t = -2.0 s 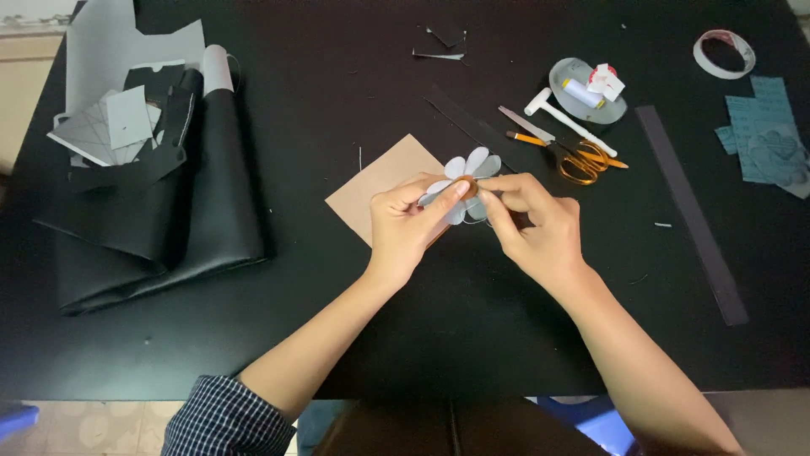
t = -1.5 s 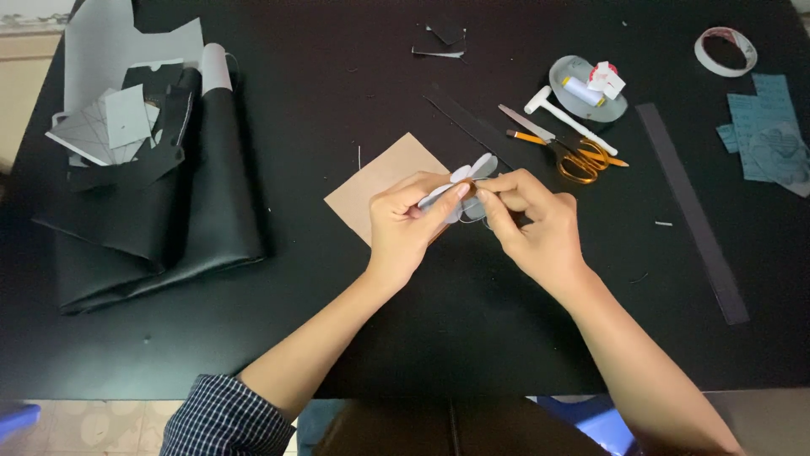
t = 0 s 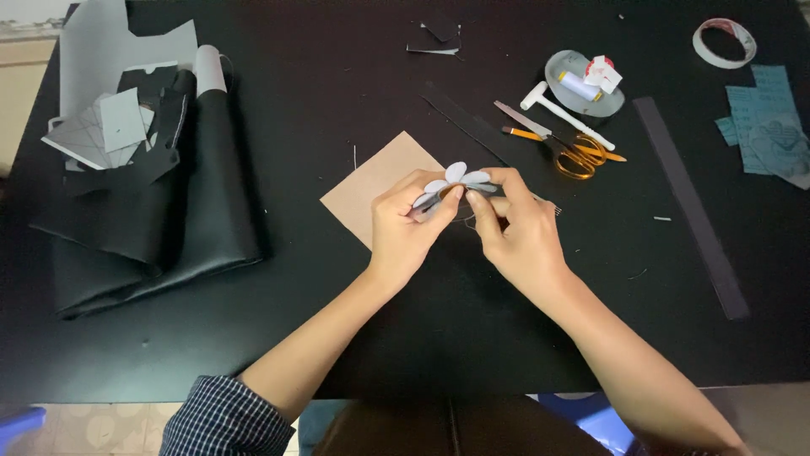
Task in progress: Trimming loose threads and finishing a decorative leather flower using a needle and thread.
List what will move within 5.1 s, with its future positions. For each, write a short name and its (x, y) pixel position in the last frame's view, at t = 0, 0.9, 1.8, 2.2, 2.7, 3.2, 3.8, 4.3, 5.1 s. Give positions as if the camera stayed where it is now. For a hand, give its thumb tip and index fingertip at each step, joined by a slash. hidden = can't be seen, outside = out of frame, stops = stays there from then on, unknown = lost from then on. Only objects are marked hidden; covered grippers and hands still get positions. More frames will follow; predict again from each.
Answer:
pale blue leather flower with brown center: (457, 187) (456, 188) (462, 191) (464, 195) (460, 191) (463, 193) (467, 202) (465, 192) (457, 186)
left hand: (462, 189)/(462, 188) (458, 189)/(465, 187) (467, 195)/(473, 188) (469, 197)/(466, 190) (465, 192)/(466, 187) (456, 199)/(460, 181) (462, 206)/(478, 196) (450, 197)/(463, 185) (457, 180)/(456, 168)
right hand: (478, 196)/(476, 178) (473, 200)/(467, 177) (479, 197)/(470, 170) (493, 187)/(472, 166) (484, 204)/(487, 157) (483, 187)/(494, 177) (479, 200)/(473, 211) (481, 189)/(465, 203) (470, 199)/(472, 231)

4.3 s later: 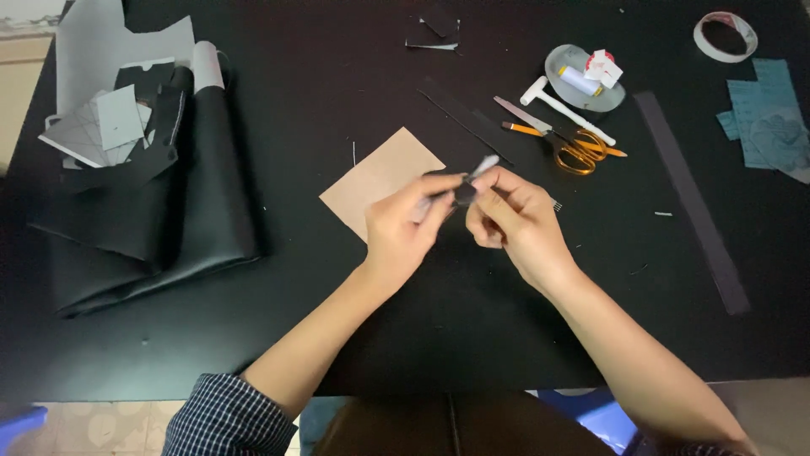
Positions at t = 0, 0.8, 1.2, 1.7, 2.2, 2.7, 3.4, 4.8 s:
pale blue leather flower with brown center: (463, 187) (456, 182) (461, 187) (445, 169) (455, 177) (473, 197) (455, 189) (439, 173)
needle with white thread: hidden hidden (465, 173) (489, 169) (484, 172) (503, 215) (491, 181) (463, 196)
left hand: (449, 193)/(461, 181) (456, 176)/(455, 164) (469, 187)/(465, 171) (451, 178)/(438, 159) (453, 174)/(447, 166) (472, 190)/(469, 183) (457, 182)/(452, 179) (434, 168)/(439, 162)
right hand: (479, 184)/(464, 199) (469, 195)/(471, 227) (476, 192)/(471, 220) (521, 152)/(496, 158) (505, 161)/(482, 159) (475, 191)/(477, 190) (507, 159)/(494, 166) (469, 206)/(470, 198)

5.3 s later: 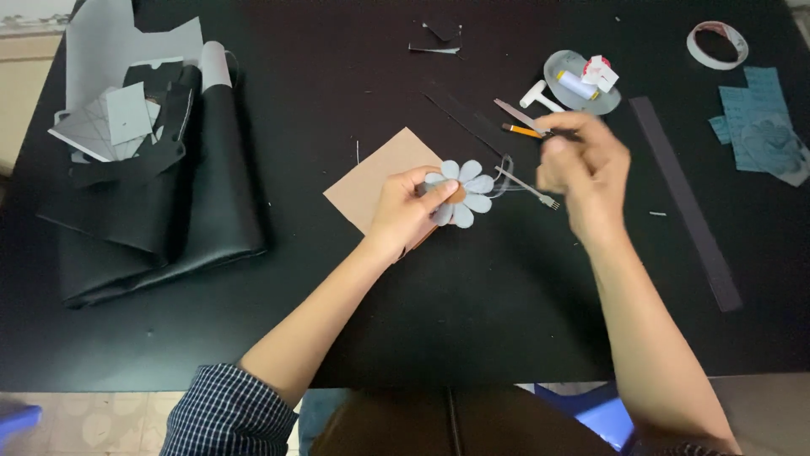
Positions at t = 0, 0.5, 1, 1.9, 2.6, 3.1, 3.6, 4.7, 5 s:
pale blue leather flower with brown center: (457, 193) (453, 186) (461, 189) (469, 194) (475, 200) (462, 184) (462, 185) (479, 199) (482, 210)
needle with white thread: (519, 180) (678, 157) (505, 191) (508, 157) (535, 143) (553, 150) (473, 180) (514, 172) (527, 163)
left hand: (456, 182)/(455, 181) (450, 179)/(457, 178) (464, 176)/(464, 171) (464, 182)/(464, 175) (469, 192)/(469, 191) (459, 176)/(450, 151) (466, 185)/(455, 160) (478, 199)/(471, 183) (484, 212)/(480, 192)
right hand: (550, 139)/(538, 122) (734, 87)/(724, 98) (497, 177)/(486, 160) (526, 147)/(523, 143) (553, 129)/(552, 130) (558, 122)/(564, 102) (484, 182)/(481, 179) (508, 174)/(502, 175) (541, 143)/(535, 148)

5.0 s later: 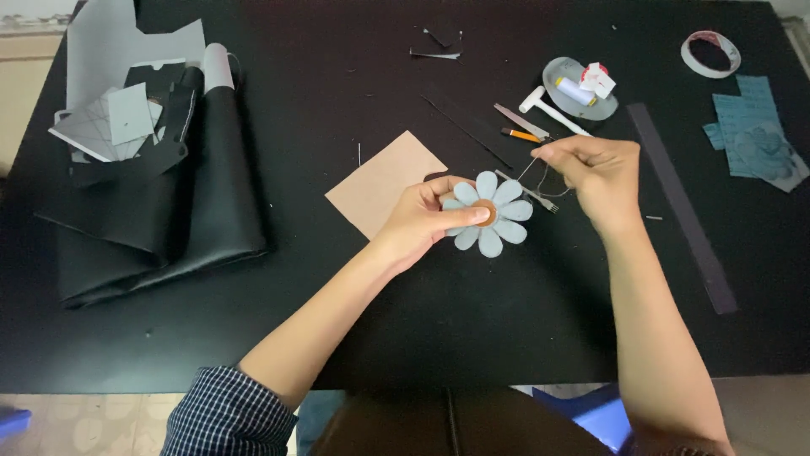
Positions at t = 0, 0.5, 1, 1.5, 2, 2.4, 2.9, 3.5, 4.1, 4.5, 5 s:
pale blue leather flower with brown center: (485, 213) (470, 197) (467, 185) (472, 183) (470, 181) (471, 183) (475, 198) (462, 183) (457, 180) (453, 174) (459, 185)
needle with white thread: (528, 167) (537, 213) (511, 220) (509, 196) (517, 159) (518, 188) (515, 225) (509, 200) (496, 171) (488, 170) (501, 192)
left hand: (487, 215)/(482, 195) (472, 197)/(464, 183) (467, 184)/(459, 157) (472, 193)/(460, 151) (473, 193)/(462, 154) (470, 194)/(448, 141) (478, 208)/(470, 170) (467, 183)/(462, 175) (463, 177)/(456, 175) (459, 172)/(456, 165) (468, 182)/(462, 178)
right hand: (542, 147)/(536, 153) (529, 171)/(523, 154) (487, 196)/(484, 200) (501, 183)/(497, 183) (526, 156)/(524, 154) (515, 153)/(502, 152) (488, 191)/(486, 198) (532, 166)/(525, 124) (507, 166)/(495, 158) (488, 173)/(488, 161) (485, 185)/(483, 182)

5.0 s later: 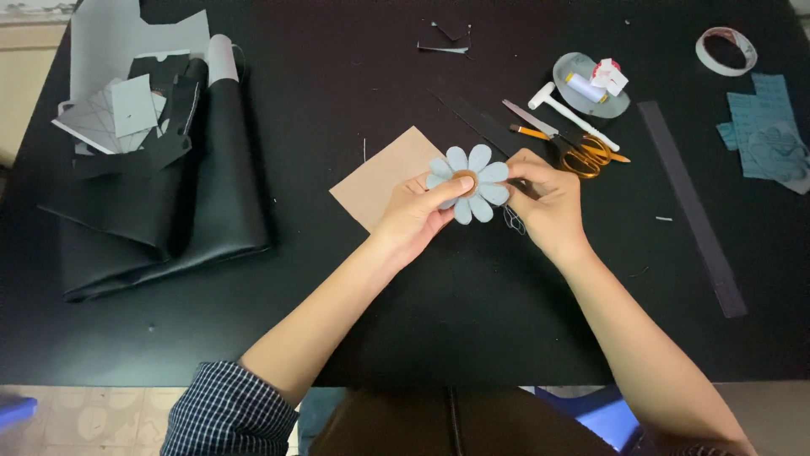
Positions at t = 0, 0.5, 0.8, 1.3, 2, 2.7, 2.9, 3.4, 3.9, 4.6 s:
pale blue leather flower with brown center: (466, 182) (470, 184) (471, 186) (472, 189) (473, 192) (472, 194) (470, 196) (471, 192) (471, 193) (481, 198)
left hand: (475, 180)/(468, 175) (479, 183)/(471, 176) (478, 185)/(471, 175) (479, 190)/(474, 181) (479, 190)/(475, 182) (482, 191)/(475, 186) (481, 191)/(483, 186) (480, 188)/(476, 183) (483, 191)/(472, 183) (485, 197)/(477, 175)
right hand: (492, 183)/(491, 179) (488, 186)/(486, 182) (487, 186)/(485, 180) (489, 181)/(489, 182) (491, 182)/(489, 182) (491, 182)/(493, 189) (489, 184)/(490, 190) (489, 188)/(486, 196) (489, 186)/(490, 193) (481, 193)/(498, 205)

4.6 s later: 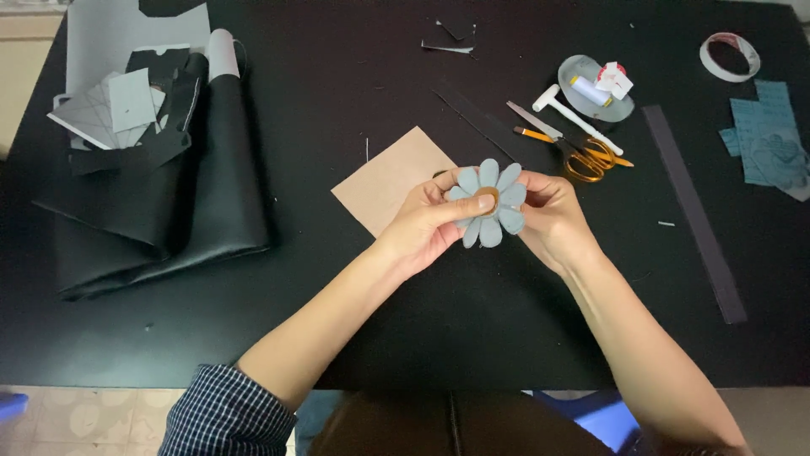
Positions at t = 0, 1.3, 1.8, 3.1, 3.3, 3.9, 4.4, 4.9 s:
pale blue leather flower with brown center: (487, 201) (499, 210) (481, 184) (464, 170) (465, 174) (431, 159) (472, 181) (473, 181)
needle with white thread: hidden (481, 241) (477, 220) (497, 166) (509, 172) (513, 187) (493, 197) (484, 185)
left hand: (491, 200)/(483, 178) (503, 220)/(499, 201) (477, 185)/(472, 181) (465, 171)/(460, 172) (465, 173)/(460, 171) (439, 152)/(428, 144) (480, 185)/(473, 179) (476, 181)/(467, 179)
right hand: (487, 197)/(504, 209) (511, 193)/(510, 173) (532, 156)/(518, 148) (498, 179)/(496, 181) (513, 171)/(509, 170) (553, 163)/(554, 169) (499, 192)/(494, 189) (487, 193)/(488, 191)

